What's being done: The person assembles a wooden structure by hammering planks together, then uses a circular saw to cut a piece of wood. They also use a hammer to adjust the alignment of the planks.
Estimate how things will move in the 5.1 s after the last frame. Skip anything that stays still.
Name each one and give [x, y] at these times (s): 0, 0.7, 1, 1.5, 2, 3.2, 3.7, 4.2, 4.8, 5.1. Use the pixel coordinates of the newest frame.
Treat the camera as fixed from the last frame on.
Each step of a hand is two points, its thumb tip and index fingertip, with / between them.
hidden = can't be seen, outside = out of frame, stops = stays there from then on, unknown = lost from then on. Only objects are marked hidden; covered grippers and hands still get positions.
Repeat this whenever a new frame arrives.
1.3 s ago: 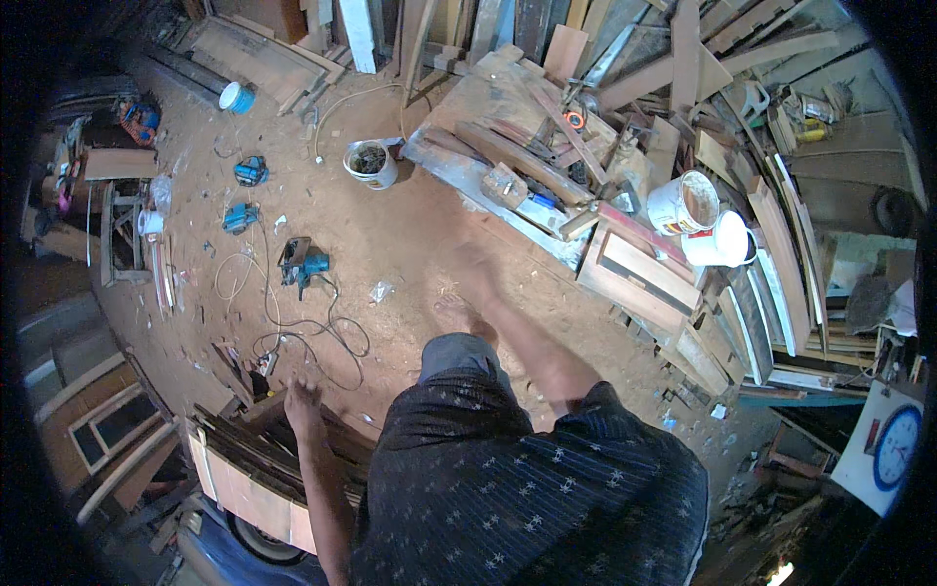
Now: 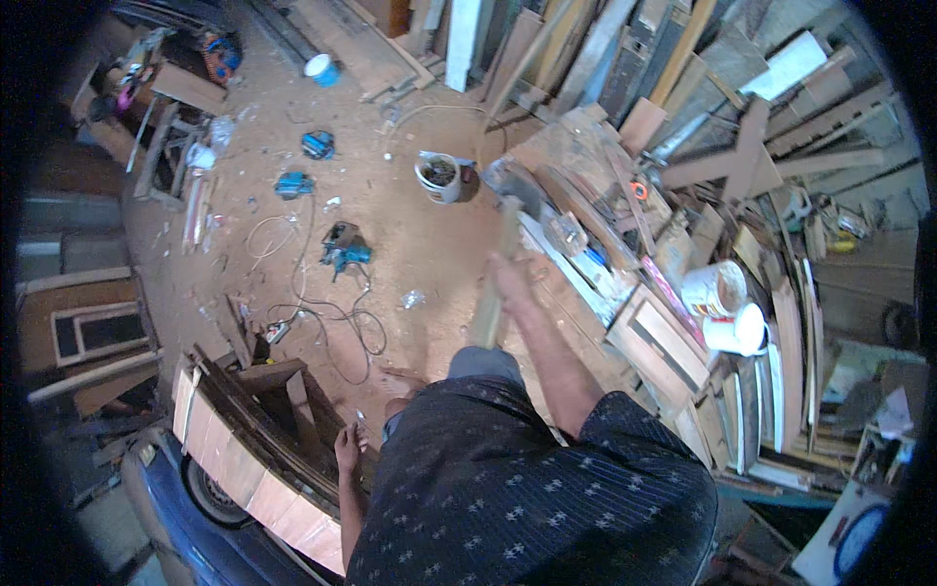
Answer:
sledgehammer with wooden handle: [501, 256] [254, 386] [246, 407] [228, 366] [211, 378] [212, 399] [182, 286] [158, 267] [145, 406] [163, 437]
left hand: [353, 423]/[362, 427] [269, 480]/[278, 478] [276, 486]/[285, 484] [240, 445]/[247, 441] [198, 442]/[195, 443] unknown
right hand: [489, 254]/[492, 254] [250, 404]/[259, 383] [243, 424]/[250, 404] [226, 386]/[232, 361] [202, 374]/[207, 380] [205, 392]/[207, 395] [176, 285]/[180, 289] [163, 275]/[163, 271] [148, 409]/[152, 410] [169, 440]/[170, 439]

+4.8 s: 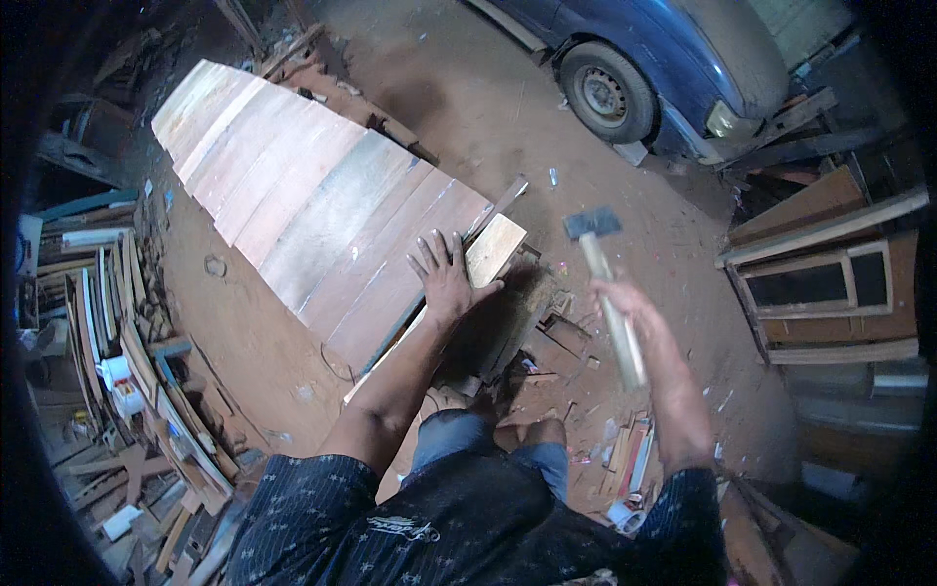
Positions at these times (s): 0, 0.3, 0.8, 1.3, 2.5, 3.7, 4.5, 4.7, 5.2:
sledgehammer with wooden handle: [606, 286] [595, 209] [579, 206] [572, 202] [573, 204] [581, 207] [486, 379] [389, 456] [362, 468]
right hand: [591, 285]/[592, 276] [575, 207]/[578, 207] [571, 216]/[570, 212] [566, 213]/[566, 212] [565, 216]/[568, 213] [565, 216]/[567, 217] [482, 397]/[490, 379] [407, 472]/[409, 454] [374, 483]/[379, 467]

